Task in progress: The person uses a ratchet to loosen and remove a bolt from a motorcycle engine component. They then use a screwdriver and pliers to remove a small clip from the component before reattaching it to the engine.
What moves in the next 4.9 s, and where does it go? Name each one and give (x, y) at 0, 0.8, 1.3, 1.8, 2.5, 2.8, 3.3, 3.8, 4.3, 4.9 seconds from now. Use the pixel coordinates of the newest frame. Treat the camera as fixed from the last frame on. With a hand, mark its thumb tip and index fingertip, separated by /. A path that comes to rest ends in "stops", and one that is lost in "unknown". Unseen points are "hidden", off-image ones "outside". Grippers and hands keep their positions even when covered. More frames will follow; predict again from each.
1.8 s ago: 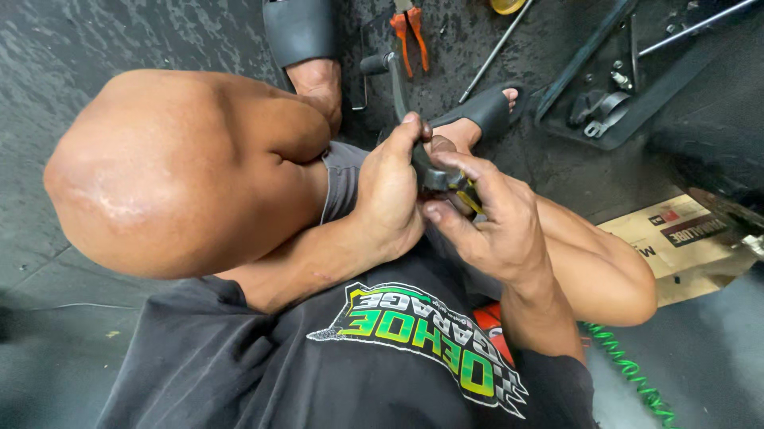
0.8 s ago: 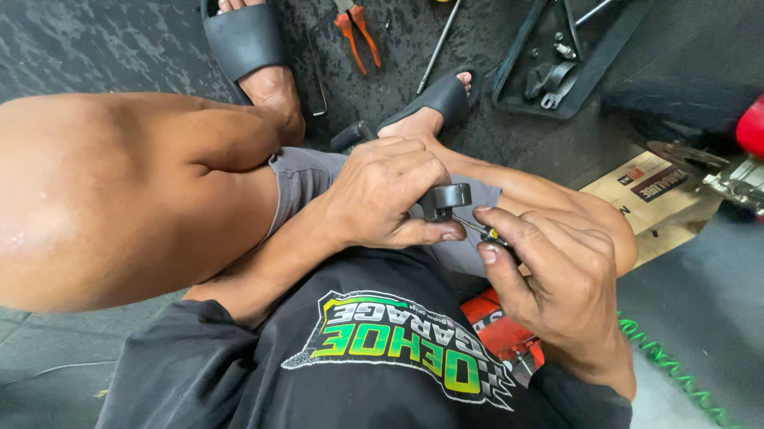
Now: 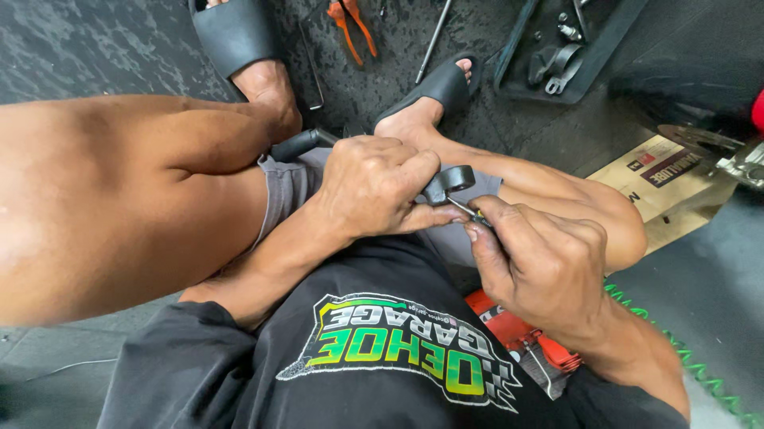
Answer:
black metal kick-start lever: (437, 188) (432, 190) (441, 218) (432, 208) (428, 214) (427, 217) (426, 223) (429, 224) (436, 194) (430, 195)
small yellow and black screwdriver: (475, 216) (470, 216) (479, 237) (460, 224) (452, 229) (449, 231) (446, 236) (446, 237) (469, 207) (469, 214)
left hand: (460, 217)/(412, 180) (454, 231)/(411, 179) (450, 239)/(422, 203) (451, 233)/(417, 194) (446, 235)/(414, 197) (444, 240)/(411, 200) (444, 247)/(417, 208) (444, 239)/(415, 206) (443, 209)/(422, 190) (445, 220)/(420, 184)
right hand: (473, 226)/(480, 205) (472, 230)/(474, 204) (450, 242)/(455, 243) (462, 233)/(471, 236) (458, 230)/(476, 239) (455, 234)/(476, 243) (454, 242)/(477, 249) (454, 239)/(475, 246) (433, 205)/(439, 201) (463, 223)/(472, 210)

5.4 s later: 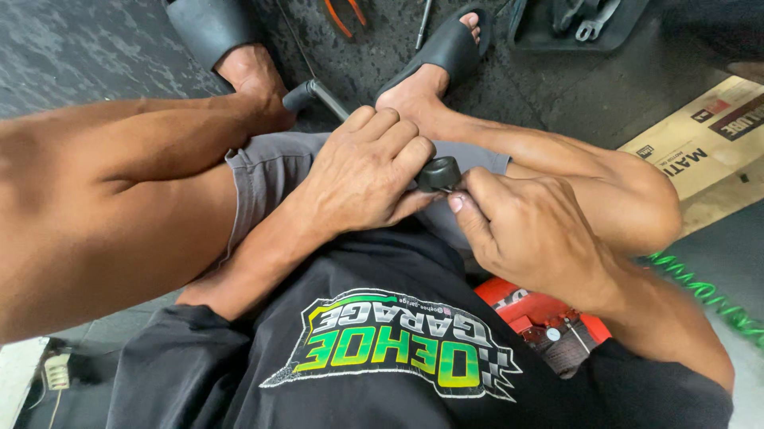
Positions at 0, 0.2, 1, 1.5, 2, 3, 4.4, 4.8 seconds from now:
black metal kick-start lever: (432, 175) (437, 179) (436, 210) (425, 159) (433, 135) (393, 147) (297, 10) (284, 0)
small yellow and black screwdriver: (451, 191) hidden hidden hidden hidden (529, 122) (536, 141) (554, 155)
small dark coil spring: hidden hidden hidden (409, 181) (430, 165) (487, 121) (493, 112) (497, 122)
left hand: (429, 199)/(417, 159) (427, 197)/(417, 165) (448, 221)/(416, 193) (454, 189)/(416, 158) (439, 152)/(423, 134) (448, 139)/(445, 114) outside (473, 129)/(480, 112)
right hand: (456, 200)/(478, 203) (454, 199)/(474, 205) (473, 188)/(479, 231) (490, 170)/(475, 180) (441, 172)/(414, 160) (505, 134)/(508, 114) (500, 125)/(507, 112) (503, 132)/(517, 124)

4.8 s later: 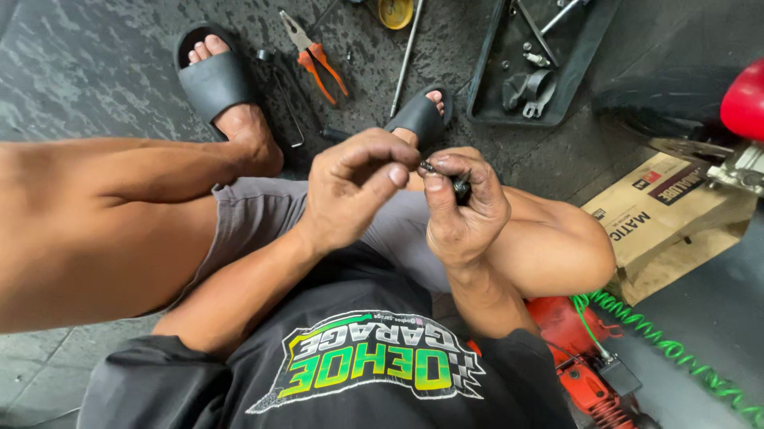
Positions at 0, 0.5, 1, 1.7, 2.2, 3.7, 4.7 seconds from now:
small yellow and black screwdriver: (461, 188) (419, 170) (344, 57) (330, 60) (311, 65) (311, 65) hidden
orange-handled pliers: (312, 56) (312, 56) (312, 56) (352, 71) (376, 166) (389, 164) (534, 95)
small dark coil spring: (426, 167) (383, 158) (350, 143) (322, 129) (343, 121) hidden hidden
left hand: (404, 171)/(410, 158) (371, 162)/(373, 159) (342, 151)/(341, 143) (318, 139)/(310, 129) (333, 134)/(331, 126) (349, 122)/(364, 101) (402, 63)/(393, 66)
right hand: (432, 175)/(442, 168) (410, 158)/(409, 144) (331, 89)/(339, 65) (352, 113)/(348, 80) (360, 189)/(358, 147) (376, 194)/(372, 165) (482, 128)/(515, 88)

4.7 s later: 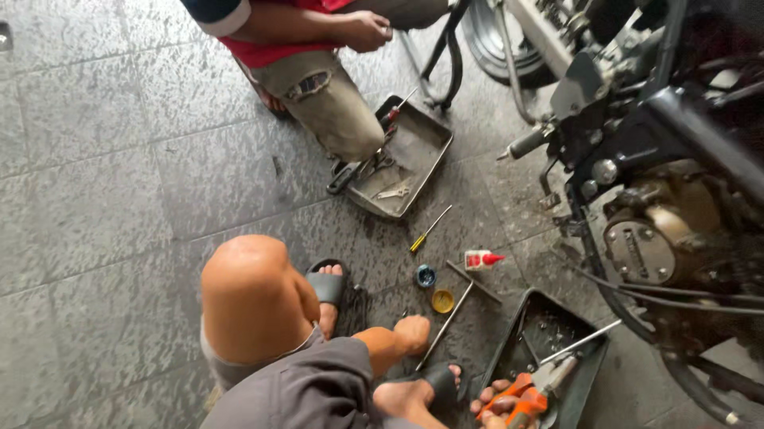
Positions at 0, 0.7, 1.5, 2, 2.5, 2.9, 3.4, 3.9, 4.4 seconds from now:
small yellow and black screwdriver: hidden (472, 346) (474, 359) (472, 360) (473, 355) (474, 359) (472, 365) (471, 371) (469, 377)
orange-handled pliers: (529, 393) (481, 391) (478, 412) (476, 416) (480, 419) (480, 422) (483, 417) (529, 393) (523, 395)
small dark coil spring: hidden (490, 365) (491, 383) (488, 388) (491, 394) (495, 398) (494, 376) (481, 386) (478, 393)
left hand: (437, 332)/(430, 333) (465, 356)/(471, 337) (467, 374)/(468, 350) (467, 375)/(467, 351) (472, 374)/(468, 349) (471, 372)/(472, 352) (477, 369)/(486, 351) (459, 374)/(475, 365) (460, 384)/(464, 369)
right hand: (486, 409)/(515, 384) (447, 412)/(452, 408) outside/(453, 414) outside/(463, 393) outside/(458, 414) outside/(452, 420) outside/(465, 402) (482, 401)/(491, 394) (477, 398)/(488, 395)

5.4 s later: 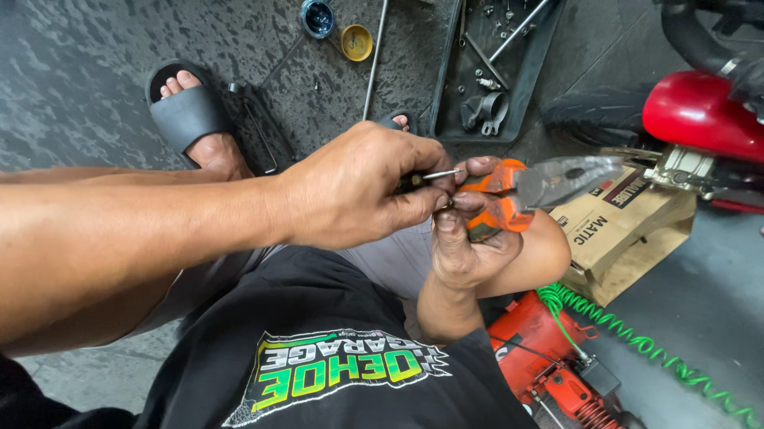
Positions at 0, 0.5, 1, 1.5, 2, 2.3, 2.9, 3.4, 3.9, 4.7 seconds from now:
small yellow and black screwdriver: (418, 179) (411, 166) (423, 188) (415, 180) (410, 175) (406, 171) (394, 148) (292, 80) (300, 93) (322, 132)
orange-handled pliers: (516, 194) (526, 200) (533, 194) (522, 209) (511, 213) (510, 202) (511, 192) (505, 191) (500, 179) (477, 203)
small dark coil spring: (446, 204) (451, 202) (460, 207) (449, 199) (450, 198) (447, 202) (445, 198) (442, 195) (444, 185) (393, 189)
left hand: (433, 205)/(421, 189) (420, 184)/(419, 186) (426, 207)/(428, 192) (434, 203)/(442, 192) (443, 199)/(453, 197) (444, 197)/(445, 201) (429, 165)/(414, 181) (305, 89)/(289, 87) (398, 139)/(402, 146) (379, 188)/(390, 187)
right hand: (445, 215)/(465, 200) (446, 214)/(465, 205) (452, 220)/(467, 208) (441, 213)/(467, 205) (436, 211)/(460, 205) (434, 209)/(460, 195) (432, 208)/(458, 196) (429, 202)/(455, 190) (433, 191)/(457, 181) (477, 226)/(484, 203)

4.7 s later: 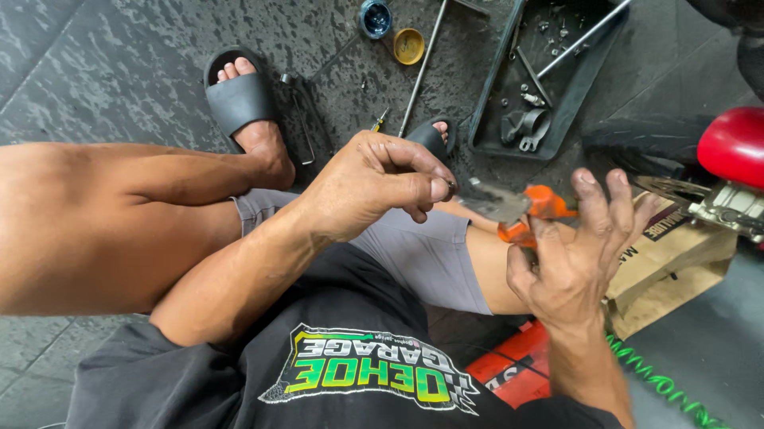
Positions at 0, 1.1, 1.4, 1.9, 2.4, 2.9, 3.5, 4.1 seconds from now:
orange-handled pliers: (525, 214) (514, 221) (511, 220) (518, 217) stops
right hand: (522, 237)/(533, 216) (533, 245)/(546, 238) (526, 243)/(538, 226) (541, 228)/(547, 215) (537, 233)/(558, 233) (545, 227)/(552, 216) (538, 207)/(556, 210) (540, 222)/(553, 218)

